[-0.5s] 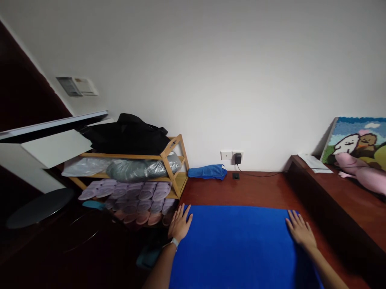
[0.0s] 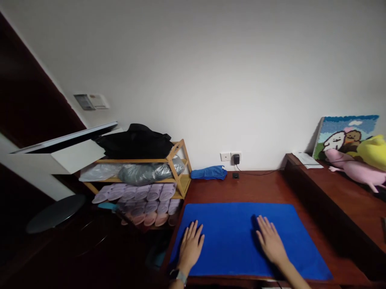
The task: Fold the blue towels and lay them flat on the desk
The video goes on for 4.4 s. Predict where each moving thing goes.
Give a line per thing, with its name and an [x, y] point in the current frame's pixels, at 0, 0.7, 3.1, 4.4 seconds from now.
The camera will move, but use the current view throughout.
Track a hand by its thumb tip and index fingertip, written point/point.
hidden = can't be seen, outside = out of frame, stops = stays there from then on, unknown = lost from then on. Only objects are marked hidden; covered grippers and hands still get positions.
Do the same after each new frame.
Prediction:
dark blue towel: [244, 238] [244, 238] [237, 237] [202, 245]
left hand: [201, 234]/[202, 223] [195, 255]/[194, 238] unknown
right hand: [257, 232]/[257, 218] [303, 256]/[300, 241] [290, 204]/[290, 206] [185, 211]/[183, 211]

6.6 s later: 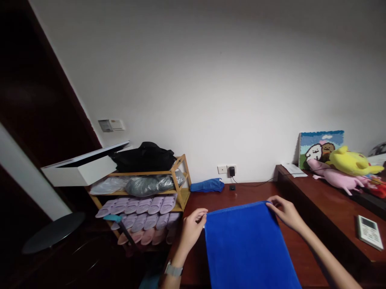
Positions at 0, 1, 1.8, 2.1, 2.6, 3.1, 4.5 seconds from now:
dark blue towel: [246, 247] [235, 245] stops
left hand: [205, 214]/[208, 212] [214, 256]/[211, 248] [225, 250]/[223, 235] [231, 237]/[228, 230] [228, 223]/[227, 215] [220, 221]/[217, 213] [254, 245]/[253, 231]
right hand: [267, 203]/[267, 204] [246, 233]/[243, 222] [252, 224]/[253, 215] [253, 223]/[254, 214] [253, 223]/[253, 214] [252, 224]/[253, 215] [258, 246]/[257, 233]

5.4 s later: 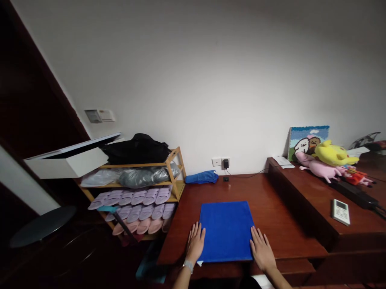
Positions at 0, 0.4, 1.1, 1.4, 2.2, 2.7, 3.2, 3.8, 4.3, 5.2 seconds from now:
left hand: [204, 231]/[201, 223] [246, 236]/[247, 226] [211, 235]/[208, 224] [225, 226]/[221, 219] [212, 223]/[209, 214] [217, 221]/[213, 210] [227, 210]/[225, 202] [212, 212]/[209, 204] [243, 220]/[241, 210] [212, 228]/[207, 217]
right hand: [250, 241]/[250, 229] [250, 241]/[250, 229] [246, 219]/[247, 211] [246, 220]/[247, 211] [246, 214]/[247, 207] [243, 208]/[245, 201] [244, 207]/[245, 200] [243, 213]/[245, 205] [244, 214]/[245, 205] [246, 234]/[246, 223]

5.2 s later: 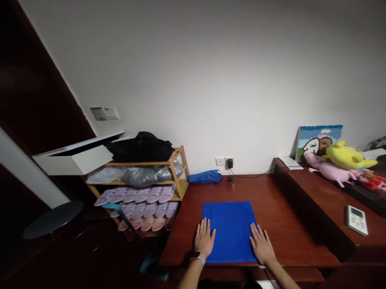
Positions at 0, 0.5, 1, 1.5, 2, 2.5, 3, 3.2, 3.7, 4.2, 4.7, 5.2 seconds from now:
left hand: [216, 230]/[211, 219] [234, 245]/[231, 231] [209, 251]/[204, 237] [251, 246]/[249, 232] [216, 250]/[210, 235] [216, 250]/[212, 235] [237, 230]/[232, 219] [215, 232]/[210, 221] [211, 233]/[206, 222] [237, 213]/[236, 205] [191, 224]/[188, 216] [189, 225]/[188, 217]
right hand: [250, 239]/[251, 226] [252, 244]/[252, 231] [254, 250]/[254, 237] [254, 250]/[253, 238] [251, 250]/[252, 237] [245, 233]/[247, 222] [246, 233]/[248, 222] [246, 233]/[248, 223] [243, 214]/[245, 207] [243, 215]/[244, 207] [243, 215]/[245, 206] [225, 238]/[227, 226]

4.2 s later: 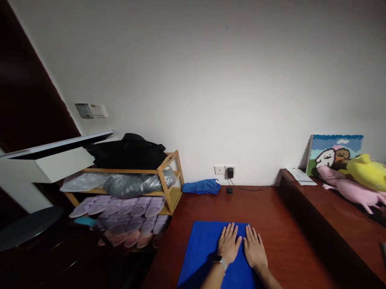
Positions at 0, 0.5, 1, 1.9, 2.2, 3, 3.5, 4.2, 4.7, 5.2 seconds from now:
dark blue towel: [220, 257] [220, 257] [224, 265] [267, 240] [268, 235] [266, 206] stops
lighter blue towel: [202, 187] [202, 187] [202, 187] [202, 187] [202, 187] [202, 187] [202, 187] [197, 186] [179, 238] outside
left hand: [238, 237]/[236, 225] [181, 249]/[179, 237] [178, 250]/[178, 238] [179, 249]/[178, 236] [179, 249]/[178, 236] [178, 249]/[178, 237] [176, 252]/[177, 238] [176, 253]/[178, 239] [174, 245]/[176, 235] outside/[225, 269]
right hand: [245, 239]/[246, 228] [245, 239]/[247, 226] [222, 273]/[225, 254] [257, 254]/[259, 239] [253, 252]/[255, 237] [260, 220]/[260, 211] [224, 207]/[221, 204] [203, 181]/[203, 180] [206, 181]/[201, 175] outside

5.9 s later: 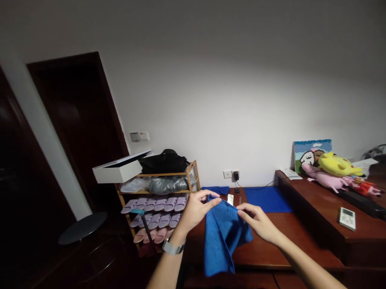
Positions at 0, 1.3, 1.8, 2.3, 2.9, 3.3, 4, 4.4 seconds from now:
lighter blue towel: [224, 234] [218, 247] [239, 270] [248, 255] [239, 227] [239, 236] [240, 240] [240, 240]
left hand: [221, 199]/[219, 196] [163, 190]/[160, 189] [165, 223]/[163, 226] [184, 212]/[181, 217] [187, 233]/[187, 239] [188, 250]/[191, 251] [197, 226]/[198, 227] [204, 222]/[202, 214]
right hand: [237, 211]/[234, 215] [298, 266]/[296, 268] unknown

